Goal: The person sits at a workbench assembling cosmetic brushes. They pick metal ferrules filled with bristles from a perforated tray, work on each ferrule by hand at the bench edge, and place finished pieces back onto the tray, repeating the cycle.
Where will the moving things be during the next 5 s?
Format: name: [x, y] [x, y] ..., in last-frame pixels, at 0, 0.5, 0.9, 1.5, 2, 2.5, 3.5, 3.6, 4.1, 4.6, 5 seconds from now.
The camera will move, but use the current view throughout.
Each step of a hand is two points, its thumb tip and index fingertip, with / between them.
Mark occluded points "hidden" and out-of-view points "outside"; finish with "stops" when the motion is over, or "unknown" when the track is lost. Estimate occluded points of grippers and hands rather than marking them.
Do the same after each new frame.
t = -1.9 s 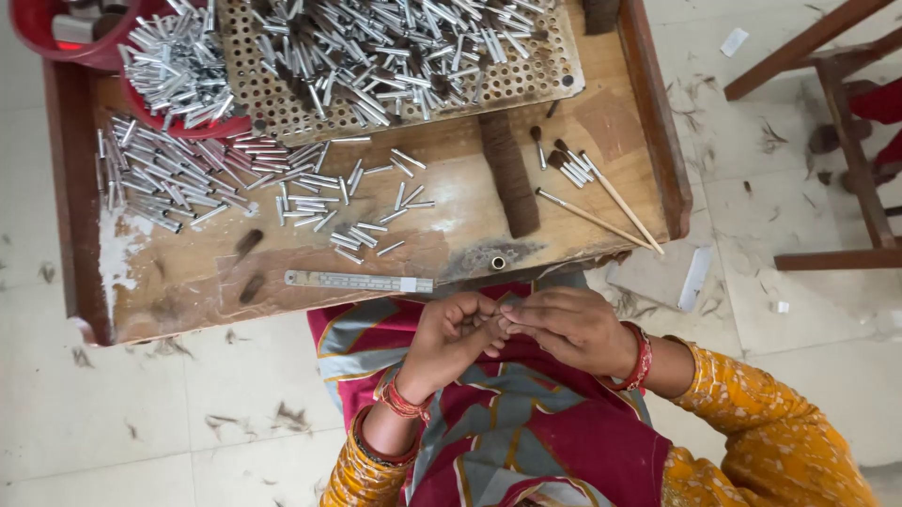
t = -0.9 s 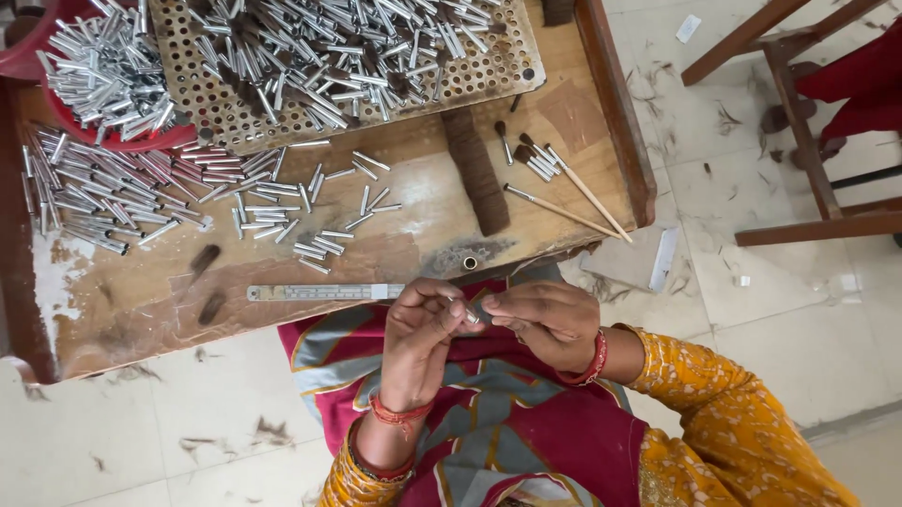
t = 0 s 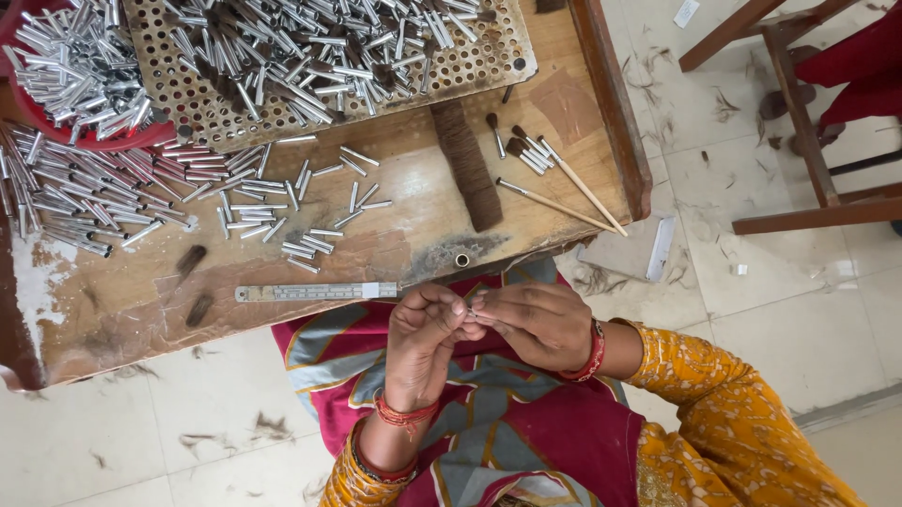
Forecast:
metal-tipped wooden stick: [555, 206] [555, 206] [555, 206] [555, 206] [555, 206] [555, 206] [512, 284] [511, 285] [505, 287] [540, 202] [550, 200]
silver metal ferrule: [469, 314] [470, 310] [470, 308] [471, 311] [468, 306] [473, 307] [423, 271] [428, 271] [442, 275] [454, 278] [467, 294]
left hand: [456, 305]/[456, 301] [454, 304]/[450, 299] [455, 306]/[451, 298] [458, 309]/[455, 303] [454, 310]/[450, 302] [457, 311]/[453, 303] [423, 276]/[421, 263] [428, 278]/[426, 262] [443, 283]/[437, 269] [452, 293]/[452, 275] [468, 307]/[467, 292]
right hand: [488, 317]/[483, 304] [487, 322]/[474, 300] [484, 328]/[469, 293] [498, 329]/[484, 300] [488, 339]/[488, 293] [489, 334]/[477, 298] [531, 293]/[501, 276] [518, 296]/[490, 280] [513, 296]/[485, 280] [528, 219]/[527, 209] [478, 293]/[475, 280]

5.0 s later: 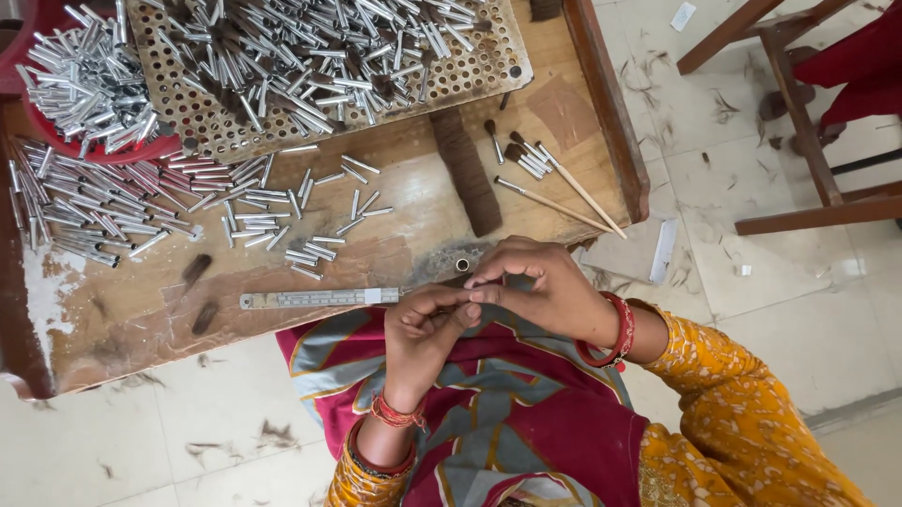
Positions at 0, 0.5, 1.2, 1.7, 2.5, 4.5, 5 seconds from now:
silver metal ferrule: [469, 299] [472, 303] [474, 299] [431, 297] [422, 290] [549, 141] [553, 152]
left hand: [471, 311]/[470, 296] [475, 314]/[472, 296] [470, 353]/[472, 331] [371, 316]/[354, 295] [369, 319]/[358, 293] outside/[336, 502] unknown
right hand: [480, 297]/[477, 285] [474, 290]/[477, 285] [474, 312]/[476, 302] [441, 311]/[424, 298] [425, 311]/[409, 300] [552, 146]/[550, 141] [529, 210]/[527, 188]

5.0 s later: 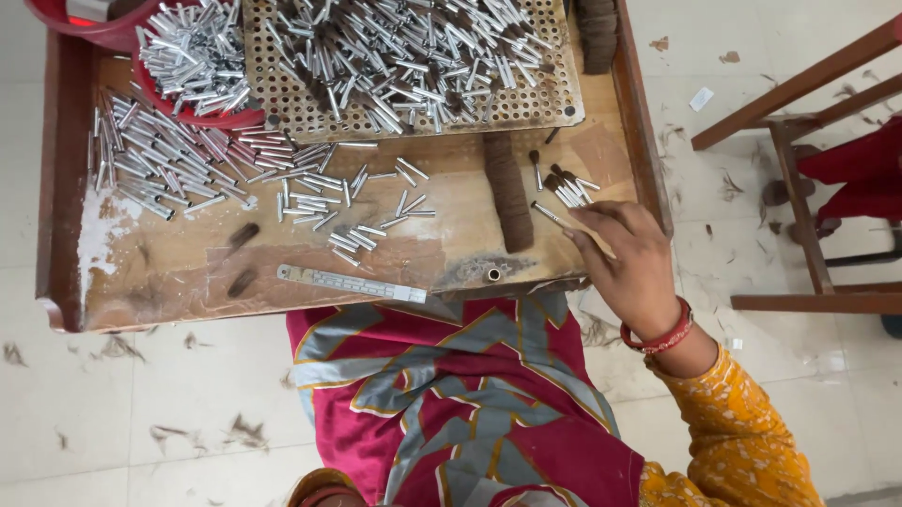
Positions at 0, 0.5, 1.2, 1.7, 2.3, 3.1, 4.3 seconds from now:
tuft of brown bristles: hidden hidden hidden hidden [532, 277] [528, 299] [514, 297]
right hand: [572, 234]/[574, 213] [562, 270]/[558, 251] [557, 273]/[542, 256] [556, 277]/[535, 254] [548, 292]/[544, 283] [554, 318]/[541, 298] [548, 306]/[546, 298]

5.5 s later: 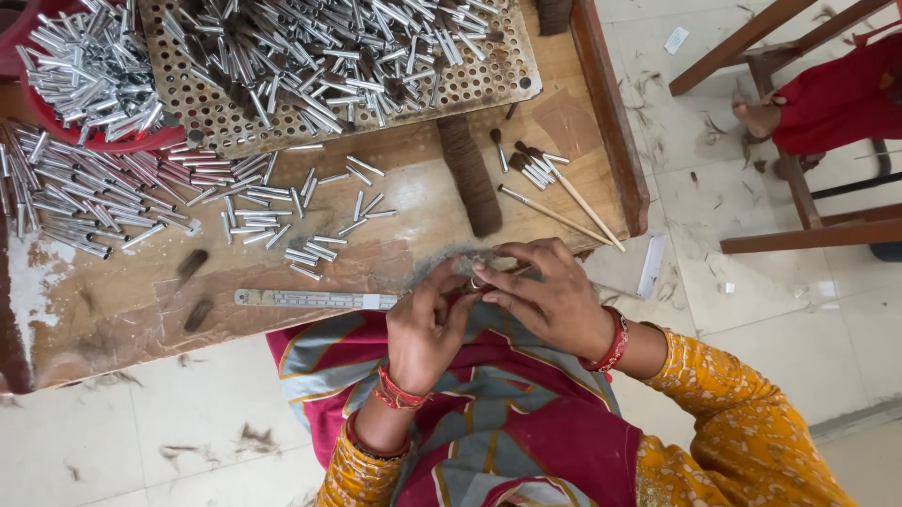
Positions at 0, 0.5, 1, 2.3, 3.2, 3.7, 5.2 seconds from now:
small brass shaping cup: [476, 282] [478, 281] [467, 269] [470, 267] [469, 271] [464, 265] [464, 262]
tuft of brown bristles: [474, 284] [476, 283] [468, 270] [469, 270] [466, 275] [457, 274] [475, 311]
left hand: [466, 296]/[451, 255] [469, 298]/[453, 248] [396, 241]/[396, 233] [473, 292]/[455, 273] [473, 284]/[453, 266] [457, 280]/[449, 262] [472, 319]/[481, 320]
right hand: [493, 302]/[477, 270] [482, 300]/[476, 275] [472, 277]/[464, 260] [475, 281]/[468, 264] [480, 283]/[467, 260] [472, 285]/[459, 250] [498, 315]/[488, 306]

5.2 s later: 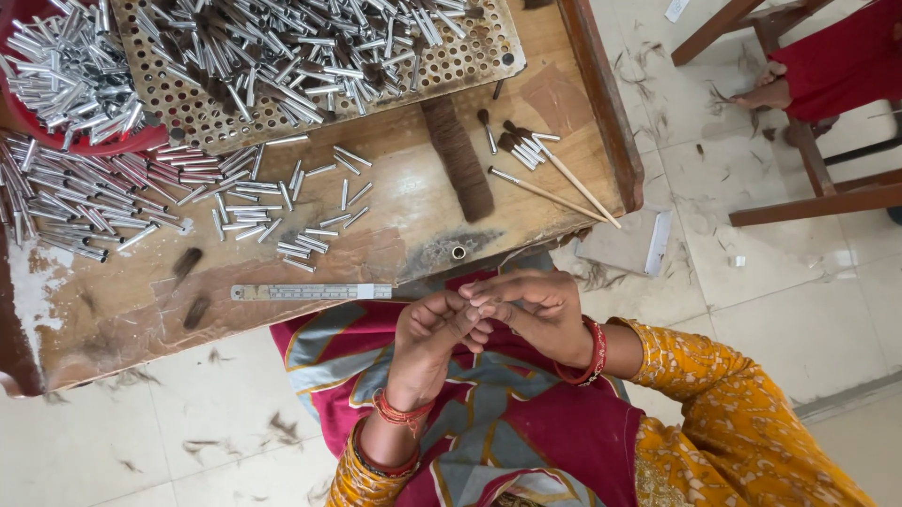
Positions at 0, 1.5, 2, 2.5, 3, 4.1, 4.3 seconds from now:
silver metal ferrule: [357, 217] [338, 222] [456, 297] [471, 309] [471, 315] [460, 303] [465, 307]
tuft of brown bristles: [474, 303] [502, 286] [486, 292] [478, 305] stops
left hand: [471, 311]/[480, 312] [363, 228]/[358, 214] [452, 304]/[450, 290] [457, 305]/[453, 297] [457, 310]/[456, 301] [450, 308]/[442, 297] [457, 311]/[450, 298]
right hand: [496, 306]/[485, 298] [518, 292]/[508, 283] [501, 301]/[494, 290] [494, 311]/[490, 299] [489, 313]/[484, 303] [491, 326]/[477, 279] [497, 322]/[473, 295]

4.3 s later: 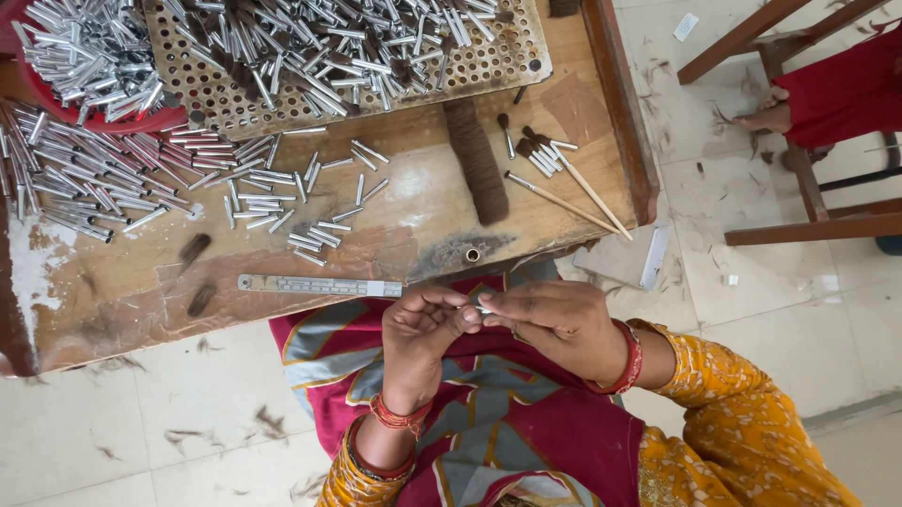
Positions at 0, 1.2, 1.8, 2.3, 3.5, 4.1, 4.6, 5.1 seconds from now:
metal-tipped wooden stick: [562, 203] [562, 203] [562, 203] [549, 233] [535, 255] [578, 200] stops
silver metal ferrule: [479, 310] [473, 300] [462, 298] [423, 268] [421, 254] [471, 284] stops
left hand: [468, 313]/[461, 299] [457, 304]/[452, 295] [465, 307]/[465, 293] [422, 272]/[423, 265] [427, 264]/[418, 251] [472, 300]/[468, 285] stops
right hand: [509, 326]/[488, 298] [495, 332]/[502, 279] [496, 313]/[492, 295] [547, 244]/[536, 220] [531, 265]/[511, 238] [510, 285]/[471, 264] [528, 279]/[485, 254] [528, 284]/[482, 259]

